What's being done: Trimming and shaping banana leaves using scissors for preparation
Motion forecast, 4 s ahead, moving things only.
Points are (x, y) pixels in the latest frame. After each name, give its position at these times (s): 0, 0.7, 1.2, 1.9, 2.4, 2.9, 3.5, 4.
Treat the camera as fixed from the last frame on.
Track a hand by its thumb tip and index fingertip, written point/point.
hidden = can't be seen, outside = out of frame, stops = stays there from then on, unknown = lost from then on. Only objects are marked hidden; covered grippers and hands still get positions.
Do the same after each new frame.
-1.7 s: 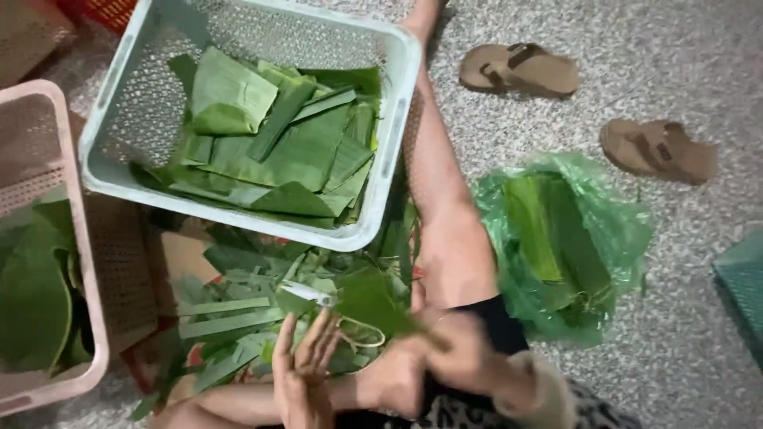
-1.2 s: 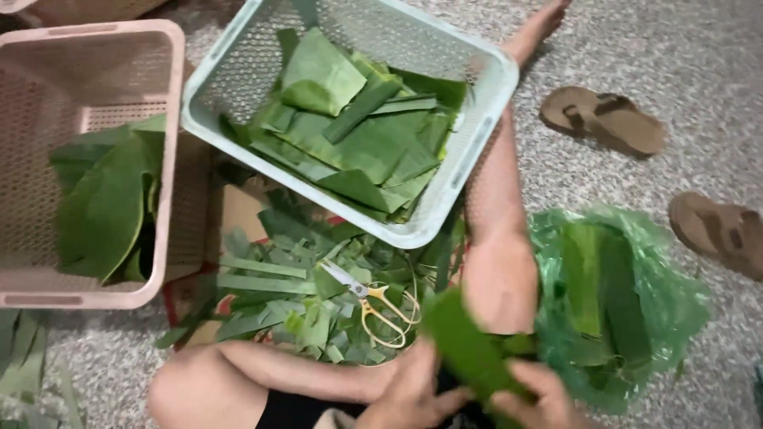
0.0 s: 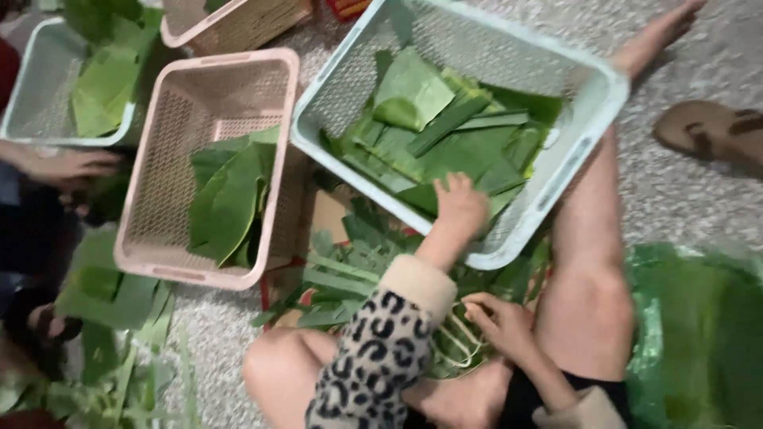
stack of banana leaf strips: (515, 274) (503, 267) (508, 278) (515, 292) (514, 286) (510, 303) (511, 285) (553, 271)
square banana leaf piece with yellow edge: (459, 161) (470, 180) (401, 291) (431, 278) (421, 290) (299, 320) (428, 297) (355, 339)
left hand: (479, 205)/(472, 199) (407, 190)/(422, 161) (337, 305)/(341, 287) (414, 350)/(425, 335) (423, 361)/(407, 332) (371, 375)/(373, 364) (436, 367)/(419, 338) (370, 400)/(362, 374)
right hand: (470, 311)/(466, 301) (457, 300)/(451, 293) (463, 318)/(459, 311) (460, 341)/(453, 346) (457, 349)/(452, 339) (491, 329)/(477, 319) (462, 345)/(462, 317) (504, 313)/(502, 302)

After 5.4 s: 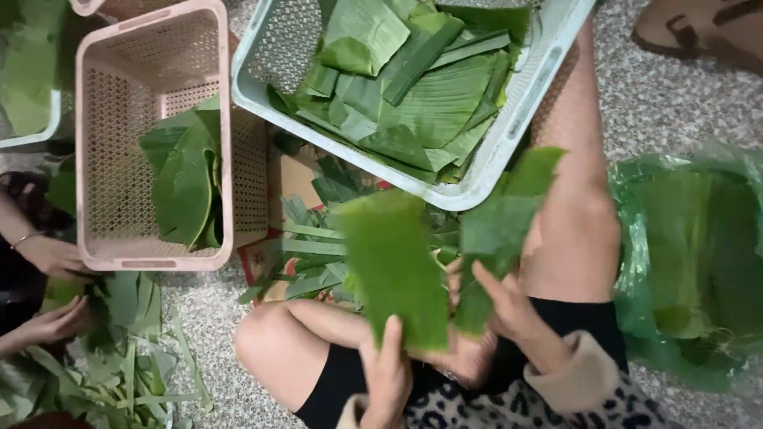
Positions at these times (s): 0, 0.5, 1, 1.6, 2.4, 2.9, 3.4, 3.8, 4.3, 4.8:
stack of banana leaf strips: (501, 232) (516, 208) (493, 247) (459, 265) (581, 203) (533, 192) (534, 192) (534, 195) (526, 199) (521, 198)
square banana leaf piece with yellow edge: (396, 268) (453, 263) (414, 293) hidden hidden hidden hidden hidden hidden hidden
large ribbed banana leaf piece: (444, 101) (444, 101) (444, 101) (444, 101) (444, 101) (421, 82) outside (376, 37) (419, 116) (419, 116)
small creased banana leaf piece: hidden hidden hidden hidden hidden hidden hidden hidden (304, 105) (322, 101)
left hand: (391, 327)/(397, 311) (423, 317)/(429, 313) (413, 334)/(407, 328) (417, 326)/(420, 325) (423, 168)/(422, 141) (439, 131)/(437, 90) (283, 75)/(274, 38) (263, 115)/(242, 87) (382, 165)/(344, 137) (277, 189)/(283, 174)
right hand: (479, 269)/(460, 263) (460, 297)/(456, 276) (472, 280)/(452, 280) (457, 304)/(455, 290) (507, 244)/(503, 230) (487, 236)/(480, 227) (491, 238)/(482, 228) (490, 239)/(481, 231) (485, 242)/(475, 233) (483, 244)/(475, 235)

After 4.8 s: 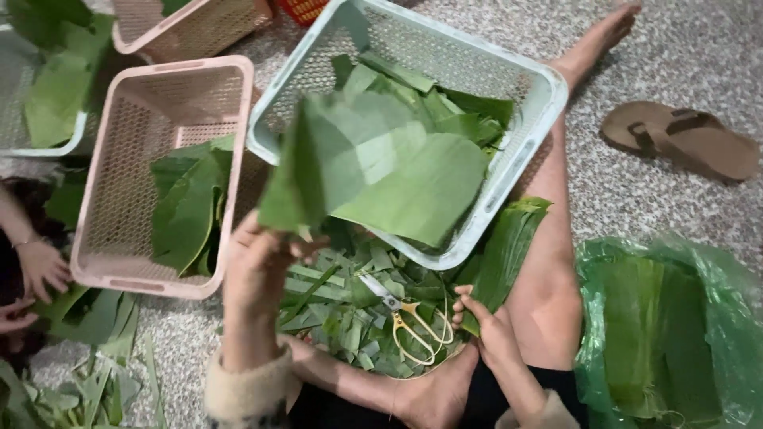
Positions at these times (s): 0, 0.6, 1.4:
stack of banana leaf strips: (503, 260) (513, 260) (486, 256)
large ribbed banana leaf piece: (423, 188) (423, 188) (419, 128)
small creased banana leaf piece: (334, 155) (343, 185) (327, 132)
left hand: (286, 226)/(293, 214) (294, 279)/(309, 244) (446, 189)/(460, 148)

